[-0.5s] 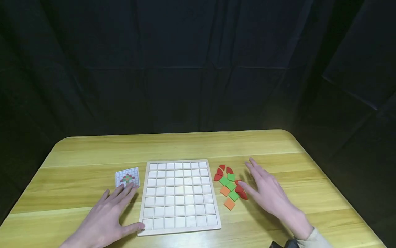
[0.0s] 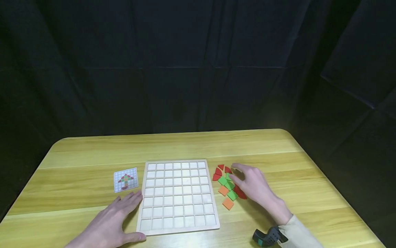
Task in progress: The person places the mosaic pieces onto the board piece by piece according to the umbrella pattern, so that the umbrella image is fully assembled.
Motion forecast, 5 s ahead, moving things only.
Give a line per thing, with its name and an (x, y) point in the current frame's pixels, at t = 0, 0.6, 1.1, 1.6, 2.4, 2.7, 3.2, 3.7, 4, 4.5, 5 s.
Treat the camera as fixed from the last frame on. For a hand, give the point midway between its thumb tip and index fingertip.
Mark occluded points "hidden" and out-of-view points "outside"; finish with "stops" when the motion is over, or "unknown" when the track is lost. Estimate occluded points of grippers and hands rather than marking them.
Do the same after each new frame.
red triangle tile: (221, 167) (220, 166) (216, 164) (215, 163) (211, 163) (211, 163) (211, 163) (203, 166) (191, 167) (178, 172) (178, 173)
right hand: (236, 169) (228, 167) (225, 162) (224, 162) (219, 160) (217, 161) (217, 161) (209, 164) (199, 166) (184, 171) (184, 172)

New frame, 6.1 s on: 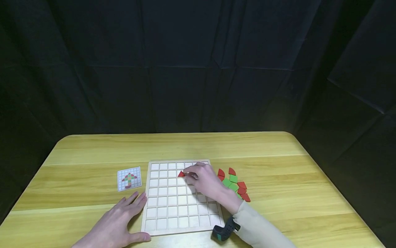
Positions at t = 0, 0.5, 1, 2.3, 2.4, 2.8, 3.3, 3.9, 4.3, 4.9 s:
red quarter-circle tile: (232, 172) (232, 172) (232, 172) (229, 170) (229, 169) (221, 168) (204, 172) (191, 178) (190, 180) (189, 181)
right hand: (192, 173) (219, 172) (240, 169) (234, 168) (234, 167) (226, 167) (209, 171) (197, 177) stops

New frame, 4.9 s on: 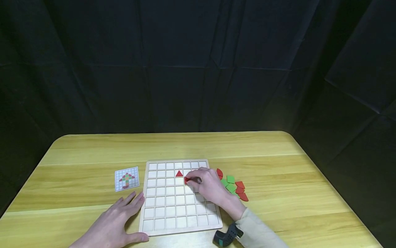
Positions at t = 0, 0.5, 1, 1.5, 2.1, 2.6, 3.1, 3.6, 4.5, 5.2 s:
red quarter-circle tile: (239, 184) (239, 184) hidden hidden (239, 183) (241, 180) (240, 178) (236, 174) (232, 171) (215, 177)
right hand: (194, 178) (196, 178) (220, 175) (233, 174) (244, 179) (250, 175) (249, 178) (243, 172) (237, 169) (221, 176)

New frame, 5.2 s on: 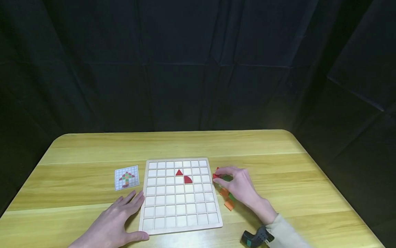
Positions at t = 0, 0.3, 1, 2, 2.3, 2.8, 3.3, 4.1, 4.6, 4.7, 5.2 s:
red quarter-circle tile: (215, 176) (202, 185) (197, 187) stops
green square tile: (228, 178) (228, 178) (228, 178) (228, 178) (228, 178) (226, 177) (225, 171) (195, 176) (182, 179) (181, 180) (179, 179)
right hand: (221, 175) (208, 183) (204, 186) (232, 173) (237, 173) (235, 175) (233, 171) (206, 174) (193, 178) stops

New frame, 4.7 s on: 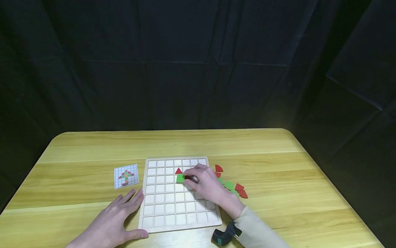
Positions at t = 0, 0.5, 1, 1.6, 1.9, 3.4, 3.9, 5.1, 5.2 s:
green square tile: (221, 180) (221, 180) (221, 180) (218, 182) (218, 182) (203, 182) (191, 186) stops
right hand: (191, 176) (189, 176) (189, 177) (225, 178) (227, 179) (212, 180) (200, 183) stops

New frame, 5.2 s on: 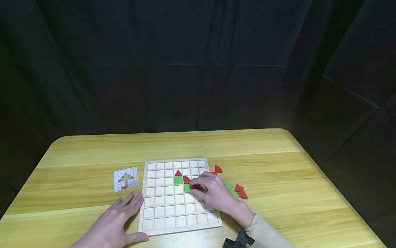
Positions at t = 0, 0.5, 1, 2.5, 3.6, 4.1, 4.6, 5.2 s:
orange square tile: (223, 193) (223, 193) (223, 193) (205, 187) (180, 189) stops
right hand: (197, 185) (215, 184) (233, 184) (212, 186) (188, 186) (186, 186) (187, 186) (207, 178)

